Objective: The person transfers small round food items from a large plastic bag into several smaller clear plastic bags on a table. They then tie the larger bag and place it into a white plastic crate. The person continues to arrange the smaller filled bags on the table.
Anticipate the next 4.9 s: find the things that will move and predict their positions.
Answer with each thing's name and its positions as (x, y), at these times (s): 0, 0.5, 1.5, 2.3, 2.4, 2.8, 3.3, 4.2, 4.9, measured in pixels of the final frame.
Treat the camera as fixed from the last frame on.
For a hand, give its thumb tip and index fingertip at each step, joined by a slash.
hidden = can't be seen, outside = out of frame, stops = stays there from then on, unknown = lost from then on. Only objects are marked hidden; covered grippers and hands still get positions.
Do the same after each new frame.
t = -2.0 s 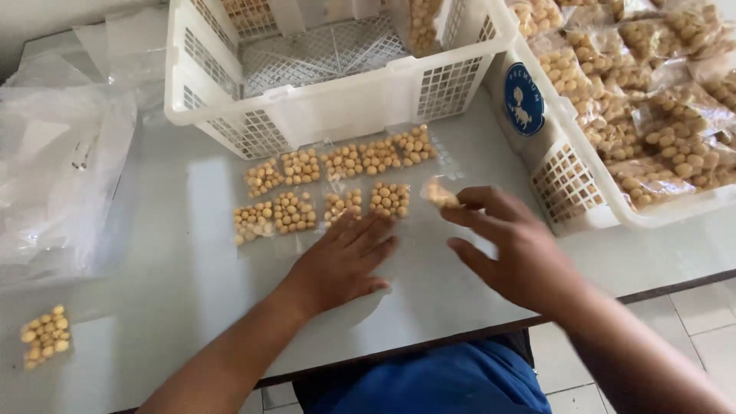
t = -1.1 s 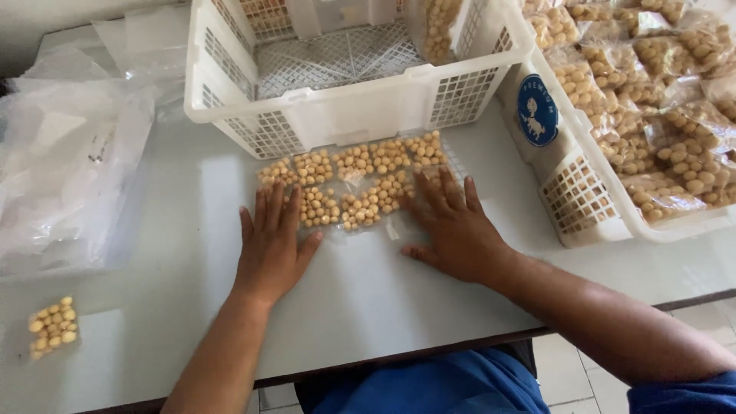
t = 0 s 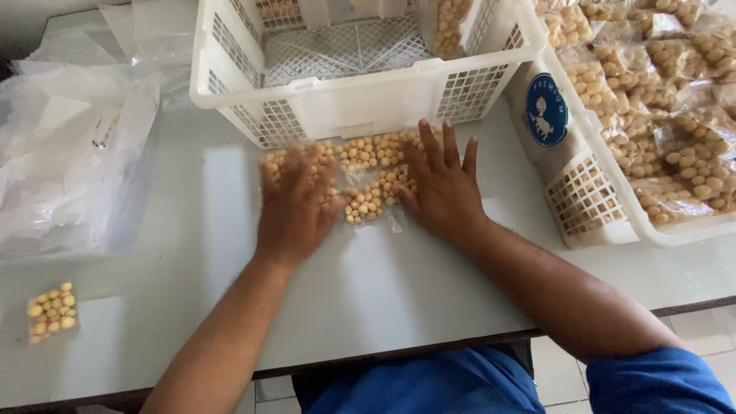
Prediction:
small clear bag of round snacks: hidden hidden hidden hidden hidden (693, 138) (598, 144) (352, 160) (335, 221)
small clear bag of round snacks: hidden hidden hidden hidden hidden hidden hidden (407, 211) (392, 240)
left hand: (342, 198)/(335, 165) (355, 220)/(353, 177) (310, 196)/(301, 163) (339, 208)/(313, 154) (340, 207)/(313, 153) (342, 206)/(319, 154) (349, 211)/(340, 167) (365, 183)/(350, 182) (332, 234)/(322, 208)
right hand: (392, 187)/(405, 144) (395, 190)/(407, 146) (396, 189)/(410, 150) (669, 149)/(694, 84) (660, 186)/(676, 112) (680, 157)/(689, 136) unknown

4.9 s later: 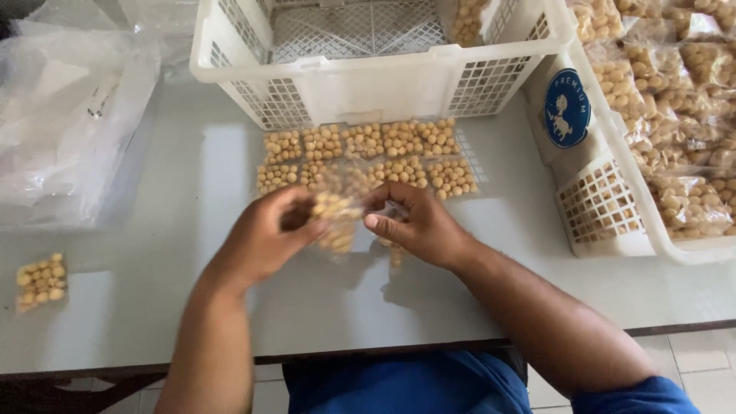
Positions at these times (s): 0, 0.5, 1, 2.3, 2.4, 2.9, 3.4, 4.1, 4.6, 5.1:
small clear bag of round snacks: (333, 212) (278, 249) (268, 228) (259, 227) stops
small clear bag of round snacks: (391, 236) (379, 255) (375, 252) (354, 227) (356, 232) (331, 224) (326, 230) (319, 225) (314, 222) (314, 222)
left hand: (330, 225)/(321, 197) (296, 275)/(291, 231) (316, 248)/(280, 197) (347, 226)/(351, 231) (349, 225)/(349, 232) (339, 228)/(329, 221) (320, 242)/(332, 234) (359, 271)/(337, 216) (347, 258)/(331, 210) (343, 254)/(333, 216)
right hand: (361, 218)/(367, 207) (371, 227)/(362, 207) (373, 219)/(361, 203) (362, 216)/(358, 208) (358, 215)/(355, 206) (358, 227)/(351, 217) (367, 225)/(356, 185) (531, 253)/(507, 217) (625, 153)/(623, 85) (687, 72)/(682, 68)

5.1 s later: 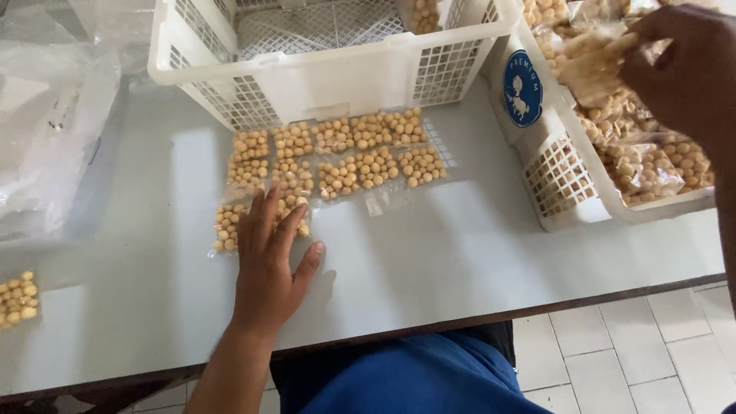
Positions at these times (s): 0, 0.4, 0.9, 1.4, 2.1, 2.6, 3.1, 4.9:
small clear bag of round snacks: (595, 69) (626, 86) (403, 215) (363, 242) (333, 217) (337, 217) stops
small clear bag of round snacks: (598, 55) (602, 42) (319, 167) (251, 148) (286, 171) (353, 204) (380, 212) (384, 205)
left hand: (317, 244)/(305, 207) (340, 250)/(330, 203) (324, 187)/(320, 183) (256, 159)/(256, 162) (278, 183)/(281, 169) (333, 205)/(329, 173) (334, 211)/(335, 191) (357, 240)/(369, 212)
right hand: (628, 45)/(624, 42) (625, 101)/(620, 88) (415, 208)/(407, 200) (387, 285)/(373, 243) (349, 249)/(340, 218) (368, 216)/(373, 201) (387, 214)/(406, 217) unknown

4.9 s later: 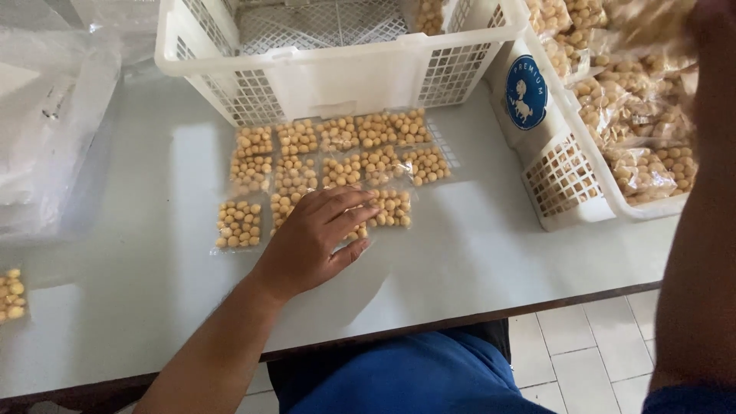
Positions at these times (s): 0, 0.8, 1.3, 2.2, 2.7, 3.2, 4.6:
left hand: (365, 242)/(378, 214) (370, 245)/(376, 221) (371, 256)/(381, 225) (377, 273)/(385, 221) (376, 260)/(383, 216) (373, 250)/(382, 211) (374, 256)/(382, 223)

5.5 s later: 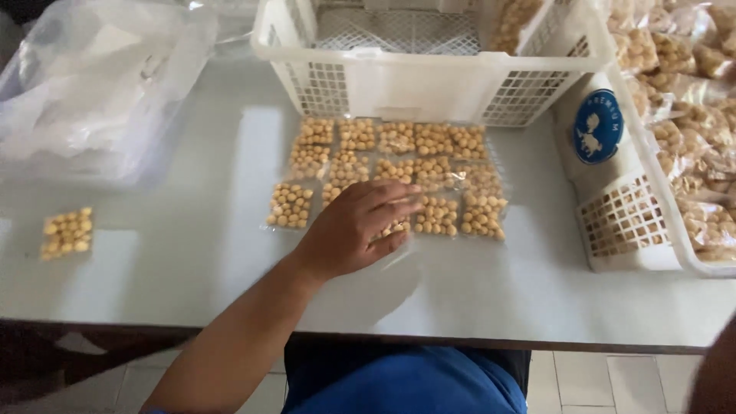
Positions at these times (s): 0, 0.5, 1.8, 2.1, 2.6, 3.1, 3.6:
small clear bag of round snacks: hidden (354, 266) hidden (270, 250) (271, 250) (269, 250) (279, 256)
small clear bag of round snacks: hidden (363, 281) (327, 262) (329, 261) (335, 256) stops
small clear bag of round snacks: (555, 203) (375, 279) (395, 265) (390, 266) (381, 256) (387, 260) (387, 260)
left hand: (410, 234)/(423, 207) (343, 262)/(344, 231) (323, 256)/(312, 215) (335, 278)/(332, 268) (307, 274)/(287, 243) (328, 277)/(325, 259) (396, 303)/(403, 278)
right hand: (673, 163)/(680, 149) (367, 289)/(372, 263) (405, 283)/(414, 235) (396, 304)/(395, 263) (390, 313)/(390, 270) (458, 311)/(448, 282) (675, 192)/(668, 189)

